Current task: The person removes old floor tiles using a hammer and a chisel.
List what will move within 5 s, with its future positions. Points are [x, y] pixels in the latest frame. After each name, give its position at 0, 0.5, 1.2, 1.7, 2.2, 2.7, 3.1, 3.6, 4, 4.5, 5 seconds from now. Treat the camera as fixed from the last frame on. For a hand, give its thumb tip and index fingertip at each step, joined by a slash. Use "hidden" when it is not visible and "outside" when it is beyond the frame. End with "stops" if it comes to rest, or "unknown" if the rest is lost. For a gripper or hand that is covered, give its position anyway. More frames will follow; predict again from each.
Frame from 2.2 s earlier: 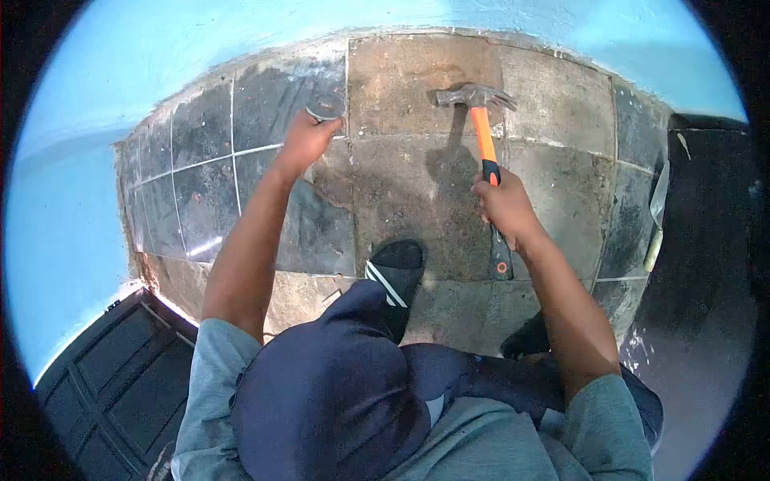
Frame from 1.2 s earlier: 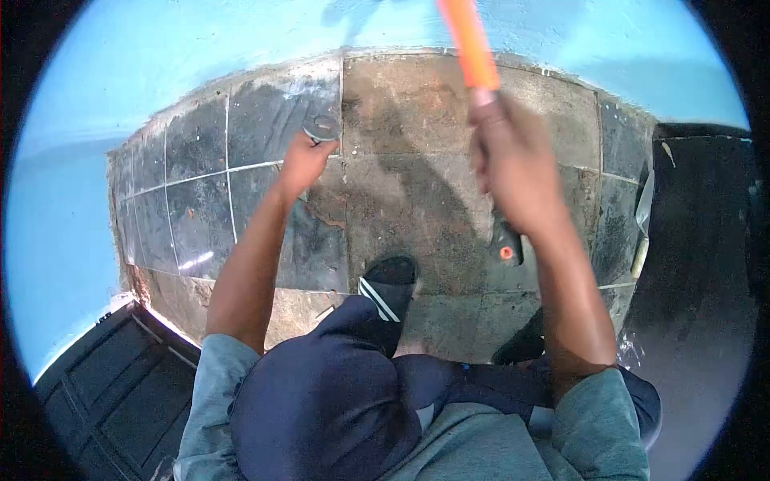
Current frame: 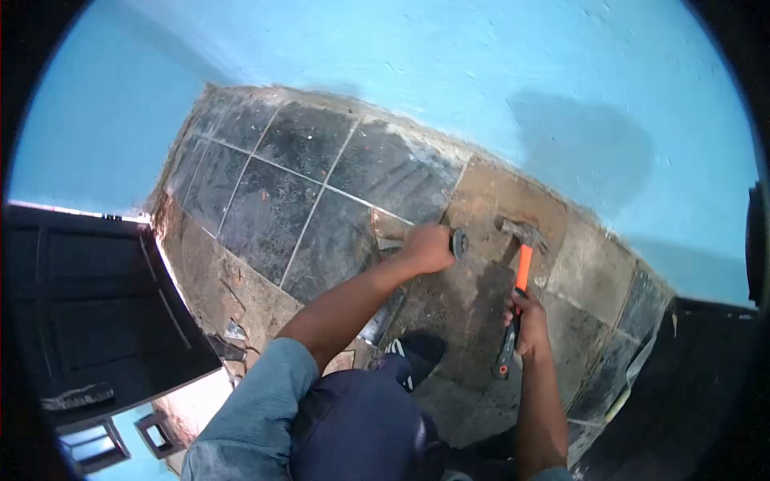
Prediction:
claw hammer with orange and black handle: [521, 283] [589, 260] [633, 259] [535, 280] [544, 288] [498, 268] [612, 281] [535, 284] [557, 278] [515, 262] [506, 270]
chisel with round hand guard: [445, 244] [443, 217] [443, 223] [453, 252] [445, 223] [444, 214] [444, 218] [449, 230] [442, 213] [440, 213] [438, 209]
left hand: [449, 253]/[444, 245] [450, 227]/[441, 222] [448, 232]/[439, 229] [454, 260]/[454, 248] [448, 232]/[445, 223] [447, 227]/[440, 219] [447, 228]/[440, 220] [452, 239]/[445, 232] [449, 224]/[441, 217] [447, 224]/[439, 216] [445, 220]/[438, 211]
right hand: [516, 291]/[512, 284] [584, 268]/[574, 271] [627, 266]/[609, 266] [529, 285]/[522, 296] [540, 290]/[532, 301] [490, 274]/[485, 283] [606, 275]/[594, 279] [529, 284]/[523, 297] [552, 280]/[544, 291] [512, 261]/[508, 275] [498, 273]/[495, 286]

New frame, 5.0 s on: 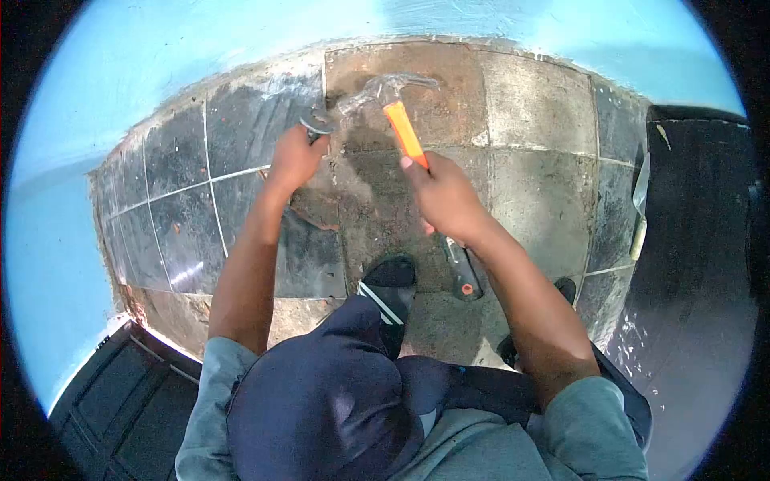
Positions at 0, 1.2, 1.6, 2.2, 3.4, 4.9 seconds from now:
claw hammer with orange and black handle: [414, 154] [543, 87] [452, 134] [438, 175] [513, 88] [460, 151]
chisel with round hand guard: [313, 130] [305, 136] [321, 141] [324, 145] [343, 149] [337, 148]
left hand: [326, 136]/[317, 131] [321, 141]/[317, 137] [336, 148]/[330, 144] [338, 152]/[333, 145] [359, 155]/[347, 152] [351, 154]/[345, 147]
right hand: [403, 163]/[414, 178] [528, 84]/[512, 116] [441, 145]/[455, 152] [434, 186]/[441, 194] [489, 94]/[486, 113] [458, 161]/[462, 183]

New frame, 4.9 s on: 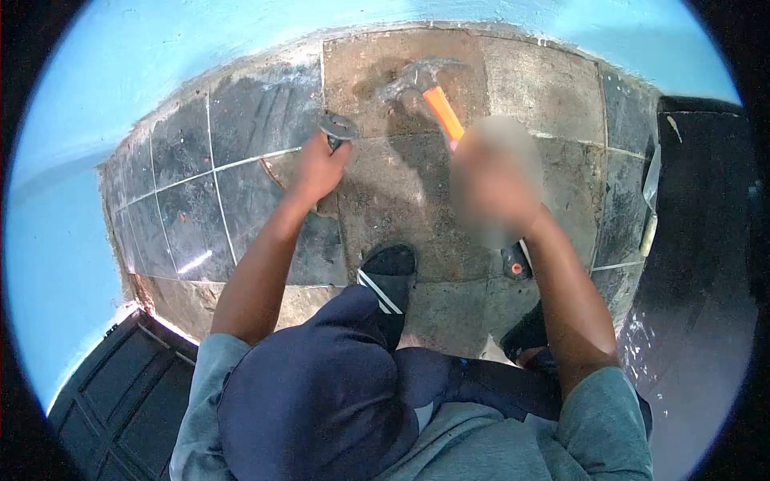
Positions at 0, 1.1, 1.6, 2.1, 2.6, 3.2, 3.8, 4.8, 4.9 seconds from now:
claw hammer with orange and black handle: [455, 135] [426, 137] [429, 144] [497, 135] [483, 149] [528, 94] [555, 84] [526, 113] [537, 104]
chisel with round hand guard: [334, 135] [331, 135] [329, 134] [294, 177] [298, 127] [337, 132] [351, 137] [301, 145] [317, 149]
left hand: [347, 141]/[343, 135] [345, 149]/[327, 150] [343, 150]/[324, 152] [308, 183]/[302, 167] [309, 135]/[301, 136] [351, 145]/[337, 144] [364, 151]/[345, 146] [317, 158]/[304, 153] [333, 161]/[326, 150]
right hand: [452, 144]/[458, 168] [418, 148]/[427, 160] [426, 148]/[440, 155] [482, 143]/[491, 157] [476, 171]/[478, 152] [507, 108]/[519, 81] [523, 98]/[533, 71] [521, 138]/[518, 114] [526, 128]/[527, 103]

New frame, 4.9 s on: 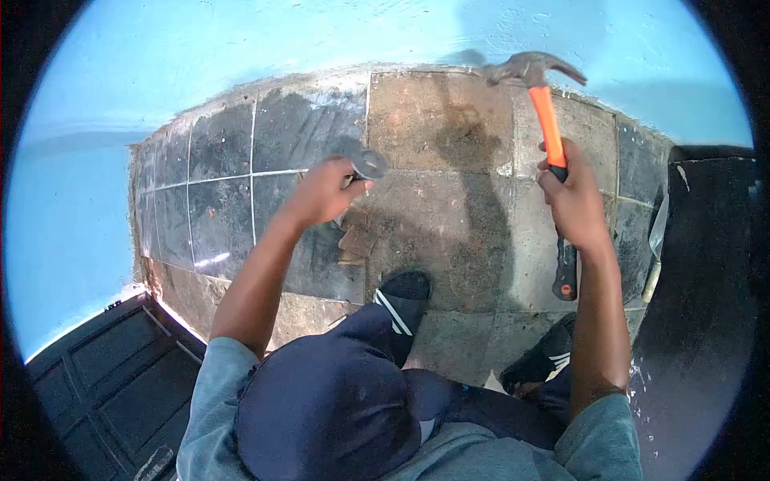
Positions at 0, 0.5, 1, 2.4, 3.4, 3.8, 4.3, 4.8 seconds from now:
claw hammer with orange and black handle: [555, 154] [496, 187] [466, 219] [482, 214] [505, 189] [510, 146] [476, 163] [452, 195]
chisel with round hand guard: [360, 172] [380, 176] [378, 177] [279, 234] [354, 152] [356, 152] [353, 164] [250, 226]
left hand: [373, 184]/[367, 175] [385, 191]/[374, 181] [384, 192]/[375, 180] [284, 226]/[290, 223] [368, 164]/[348, 158] [366, 164]/[357, 152] [361, 178]/[350, 165] [265, 227]/[262, 218]
right hand: [543, 174]/[546, 153] [493, 207]/[497, 181] [465, 241]/[473, 220] [475, 235]/[475, 224] [501, 212]/[501, 196] [496, 164]/[506, 142] [463, 180]/[471, 157] [451, 218]/[452, 196]

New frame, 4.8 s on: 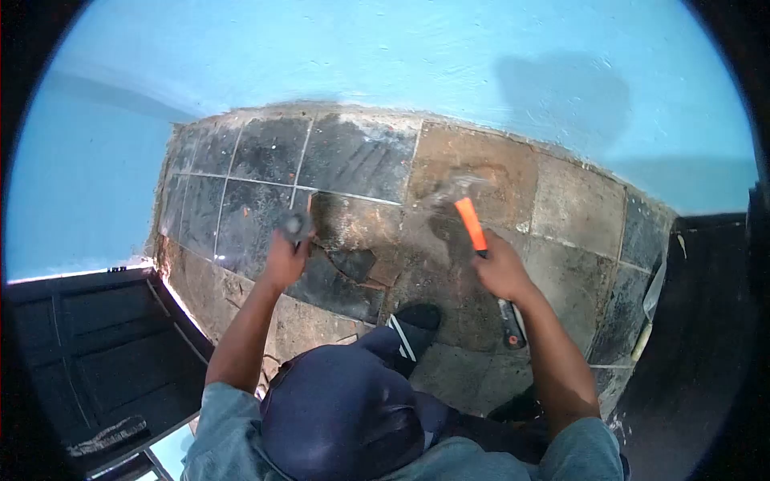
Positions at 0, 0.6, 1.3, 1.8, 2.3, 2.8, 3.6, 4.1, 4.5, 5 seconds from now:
claw hammer with orange and black handle: [479, 240] [503, 234] [501, 239] [569, 249] [603, 374] [600, 376] [593, 371] stops
chisel with round hand guard: [296, 231] [250, 257] [242, 319] [308, 272] [531, 202] [604, 275] hidden hidden [564, 306] [564, 306]
steel trowel with pale handle: [652, 298] [652, 298] [652, 298] [652, 298] [652, 298] [652, 298] [601, 195] [447, 256] [377, 329] [366, 353]
large dark tile fragment: hidden [294, 268] [290, 354] stops
triangular dark tile fragment: [353, 263] [353, 263] [353, 263] [353, 302] hidden hidden [338, 366] stops
left hand: [310, 235]/[308, 227] [268, 250]/[260, 251] [255, 313]/[253, 309] [326, 277]/[322, 273] [541, 223]/[527, 204] [600, 286]/[595, 270] [557, 317]/[563, 290] [404, 318]/[400, 311] [234, 256]/[232, 242] [77, 332]/[77, 310]
right hand: [475, 259]/[479, 241] [500, 256]/[504, 244] [496, 260]/[500, 244] [569, 272]/[570, 249] [598, 392]/[600, 378] [620, 367]/[624, 361] [587, 252]/[593, 240] [489, 304]/[485, 280] [430, 372]/[420, 349] [386, 405]/[388, 384]

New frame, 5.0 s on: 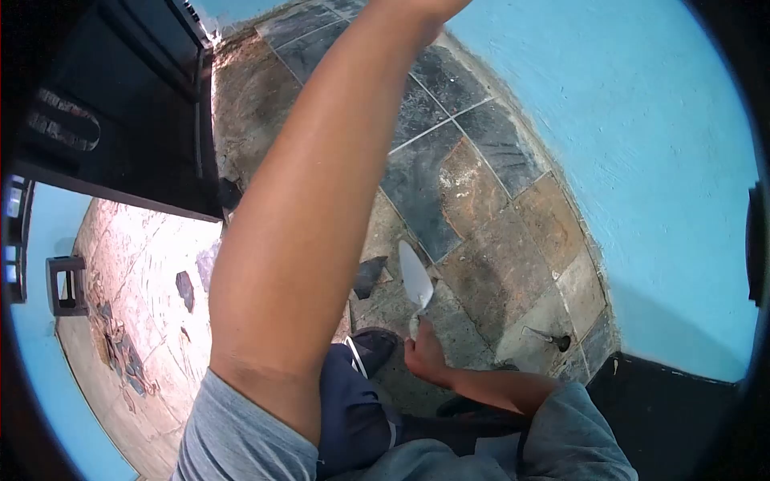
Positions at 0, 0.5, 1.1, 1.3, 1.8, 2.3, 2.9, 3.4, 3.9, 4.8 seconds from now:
steel trowel with pale handle: [415, 279] [378, 250] [331, 214] [304, 265] [314, 198] [316, 142] [289, 241] [219, 206] [219, 195] [235, 190]
large dark tile fragment: [314, 230] [314, 230] [314, 230] [273, 277] [208, 281] stops
rectangular brown tile fragment: [288, 158] [288, 158] [288, 158] [288, 158] [288, 158] [288, 158] [275, 248] [271, 253] stops
left hand: outside [586, 1]/outside [392, 201]/[378, 194] [329, 313]/[316, 316] [329, 231]/[328, 230] [321, 157]/[329, 161] [300, 265]/[309, 265] [235, 229]/[244, 229] [239, 226]/[247, 228] [245, 208]/[252, 209]
right hand: [409, 338]/[419, 319] [363, 340]/[363, 315] [352, 299]/[353, 266] [335, 322]/[327, 292] [328, 272]/[330, 240] [362, 292]/[362, 279] [360, 293]/[359, 283] [358, 290]/[357, 279] [353, 290]/[352, 279] [352, 294]/[351, 284]

